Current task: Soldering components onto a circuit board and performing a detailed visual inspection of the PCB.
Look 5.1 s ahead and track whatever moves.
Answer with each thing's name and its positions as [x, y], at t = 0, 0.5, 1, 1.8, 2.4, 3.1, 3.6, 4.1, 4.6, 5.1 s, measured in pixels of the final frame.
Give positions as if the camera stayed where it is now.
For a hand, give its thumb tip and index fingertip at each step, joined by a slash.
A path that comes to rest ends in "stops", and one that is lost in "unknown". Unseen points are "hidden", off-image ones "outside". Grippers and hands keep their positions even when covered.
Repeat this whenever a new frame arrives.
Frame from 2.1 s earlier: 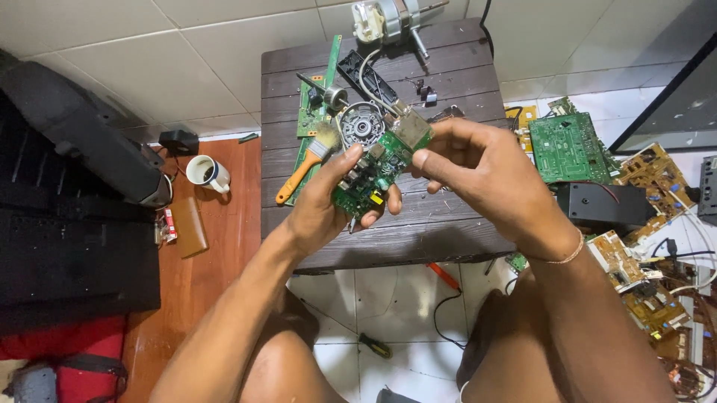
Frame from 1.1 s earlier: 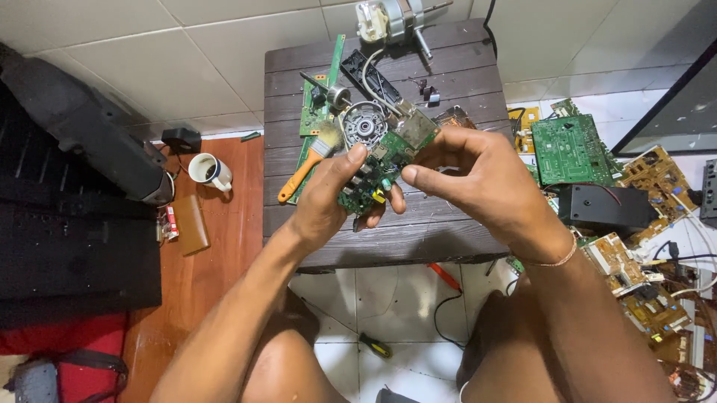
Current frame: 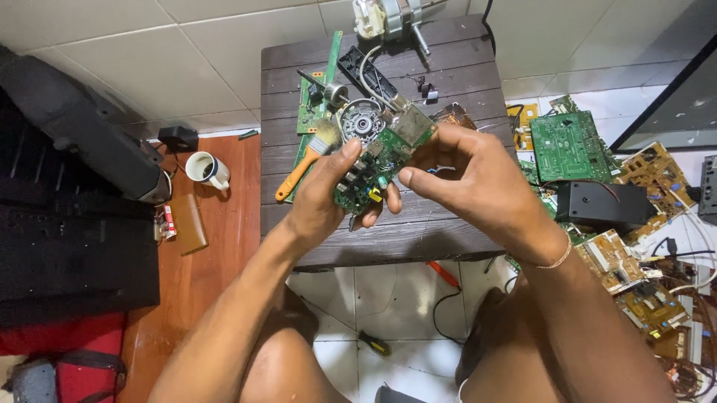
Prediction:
green circuit board with metal tuner and jacks: [383, 162] [383, 161] [381, 158] [375, 150] [379, 149] [368, 147] [376, 152] stops
left hand: [357, 142]/[399, 179] [357, 142]/[396, 182] [352, 138]/[399, 171] [344, 132]/[400, 155] [356, 139]/[388, 176] [341, 126]/[392, 148] [352, 131]/[396, 163] [346, 129]/[403, 151] [345, 129]/[400, 141] [346, 131]/[403, 145]
right hand: [399, 175]/[407, 170] [399, 178]/[404, 172] [392, 178]/[404, 168] [389, 168]/[400, 179] [393, 160]/[410, 167] [407, 145]/[406, 160] [395, 151]/[413, 161] [409, 140]/[417, 155] [410, 144]/[409, 152] [408, 146]/[410, 156]

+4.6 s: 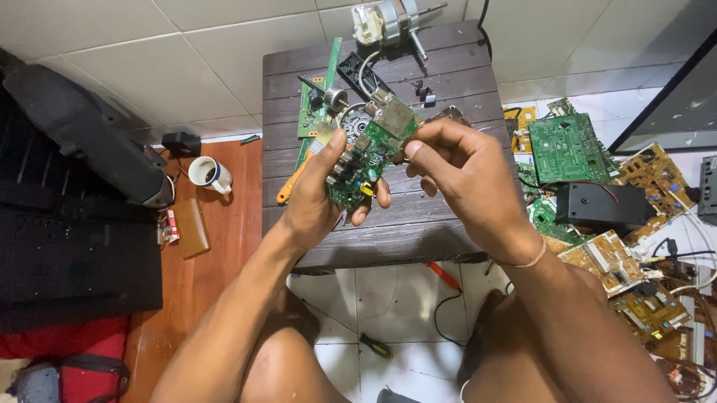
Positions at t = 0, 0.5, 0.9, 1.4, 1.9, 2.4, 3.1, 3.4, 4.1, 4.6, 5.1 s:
green circuit board with metal tuner and jacks: [371, 153] [374, 155] [374, 157] [374, 158] [377, 158] [375, 156] [372, 156] [375, 156] [370, 161] [379, 158] [386, 145]
left hand: [342, 131]/[397, 143] [343, 134]/[400, 147] [344, 134]/[401, 156] [343, 133]/[399, 155] [351, 142]/[394, 173] [345, 136]/[399, 166] [344, 134]/[401, 149] [348, 133]/[403, 152] [318, 122]/[402, 162] [304, 121]/[408, 163] [346, 137]/[375, 160]
right hand: [406, 146]/[406, 154] [404, 148]/[407, 158] [407, 153]/[410, 161] [407, 148]/[404, 161] [410, 154]/[416, 166] [405, 151]/[408, 160] [409, 145]/[414, 150] [419, 135]/[418, 133] [421, 132]/[422, 137] [430, 127]/[432, 138] [437, 127]/[439, 138]

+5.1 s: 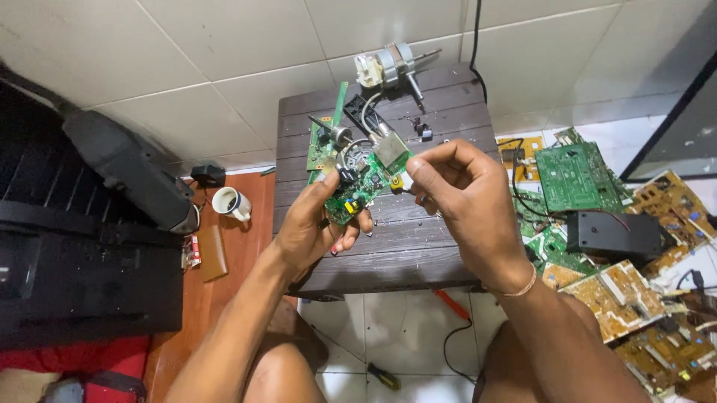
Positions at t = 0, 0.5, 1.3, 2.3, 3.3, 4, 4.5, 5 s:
green circuit board with metal tuner and jacks: [367, 179] [364, 173] [396, 167] [440, 199] [400, 214] [393, 219] stops
left hand: [335, 172]/[364, 191] [328, 164]/[361, 186] [373, 189]/[393, 174] [357, 293]/[353, 295] [258, 307]/[260, 320] [275, 288]/[273, 291] [314, 275]/[338, 257] [406, 394]/outside
right hand: [410, 164]/[413, 172] [390, 178]/[404, 154] [404, 157]/[405, 149] [449, 188]/[447, 175] [410, 195]/[411, 185] [460, 153]/[457, 147] [469, 137]/[467, 136] [453, 126]/[452, 121]

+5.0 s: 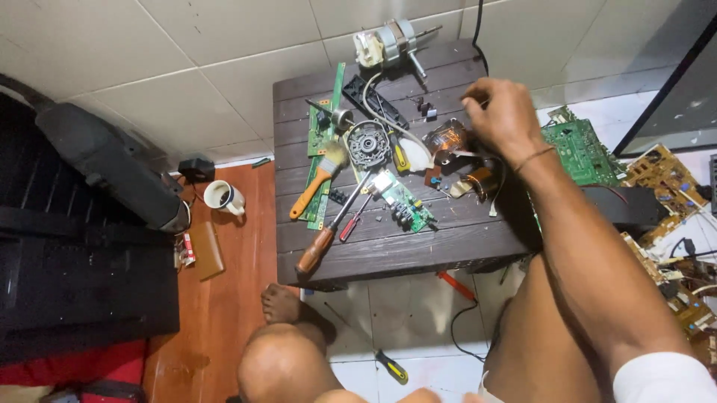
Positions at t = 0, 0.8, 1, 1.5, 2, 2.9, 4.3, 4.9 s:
small black and silver component: [428, 112] [465, 90] [481, 85] hidden hidden hidden [388, 357] [388, 357]
copper-wound motor stator: [448, 142] [448, 142] [448, 142] [448, 142] [448, 142] [465, 95] [442, 122] [447, 126]
orange-handled paintbrush: [317, 182] [317, 182] [317, 182] [317, 182] [317, 182] [317, 182] [317, 182] [330, 166]
left hand: [462, 381]/[453, 400] [438, 345]/[437, 327] [436, 350]/[427, 326] [448, 376]/[433, 351] [442, 348]/[425, 334] [428, 334]/[410, 315] [362, 244]/[361, 230] [337, 183]/[316, 167]
right hand: [463, 101]/[461, 96] [473, 97]/[472, 84] [484, 105]/[486, 94] [417, 281]/[401, 268] [489, 150]/[480, 122] [462, 119]/[473, 71] [450, 148]/[457, 108] [446, 163]/[455, 129]

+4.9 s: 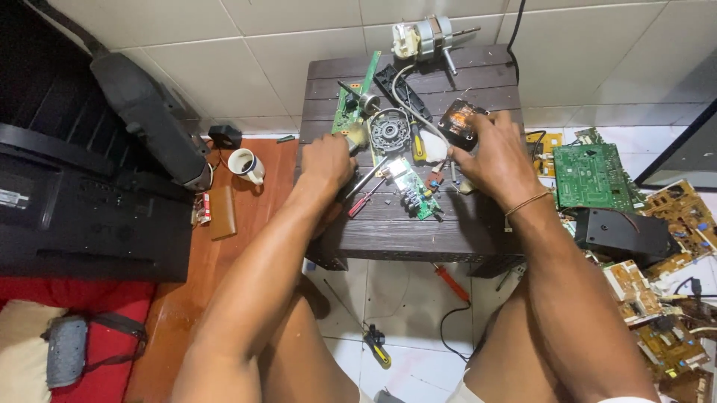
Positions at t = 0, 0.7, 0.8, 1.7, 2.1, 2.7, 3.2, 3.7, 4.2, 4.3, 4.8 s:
orange-handled paintbrush: [350, 146] [314, 138] stops
small black connector strip: [353, 176] [353, 176] [353, 176] hidden hidden [379, 142] [382, 143] [391, 144] [388, 148] [392, 145] [371, 143]
left hand: [354, 164]/[337, 146] [323, 152]/[307, 146] [328, 150]/[313, 145] [353, 173]/[356, 171] [347, 177]/[352, 173] [372, 141]/[381, 132] [374, 140]/[390, 139] [384, 154]/[389, 138] [393, 160]/[386, 130] [391, 159]/[387, 132] [375, 145]/[371, 133]
right hand: [456, 155]/[470, 125] [446, 157]/[457, 129] [445, 156]/[456, 127] [434, 150]/[442, 124] [429, 150]/[437, 125] [395, 149]/[395, 126] [392, 150]/[389, 121] [399, 142]/[393, 126] [397, 151]/[394, 129] [399, 151]/[396, 130] [417, 147]/[418, 135]

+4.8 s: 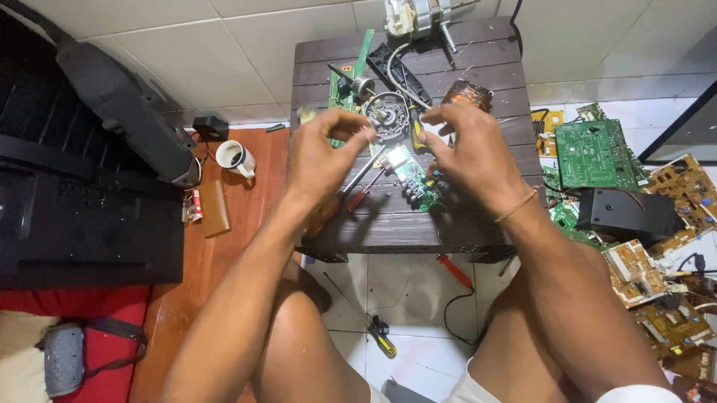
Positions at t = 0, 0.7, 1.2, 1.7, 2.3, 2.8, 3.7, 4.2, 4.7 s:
small black connector strip: [371, 132] [357, 135] [365, 157] [375, 155] [337, 138] [334, 156] [448, 122] [448, 116] [434, 120]
small flat green circuit board: [341, 91] [341, 91] [341, 91] [341, 91] [341, 91] [341, 91] [344, 89] [344, 90] [324, 107]
left hand: [376, 134]/[371, 121] [354, 146]/[350, 123] [359, 167]/[363, 147] [366, 164]/[369, 155] [329, 150]/[333, 140] [333, 166]/[333, 149] [353, 117]/[330, 114] [347, 109]/[341, 112] [303, 106]/[305, 111]
right hand: [422, 135]/[422, 121] [423, 202]/[404, 180] [441, 169]/[425, 157] [416, 200]/[416, 182] [436, 190]/[425, 181] [404, 170]/[410, 146] [448, 111]/[448, 100] [462, 103]/[464, 91] [438, 103]/[443, 115]

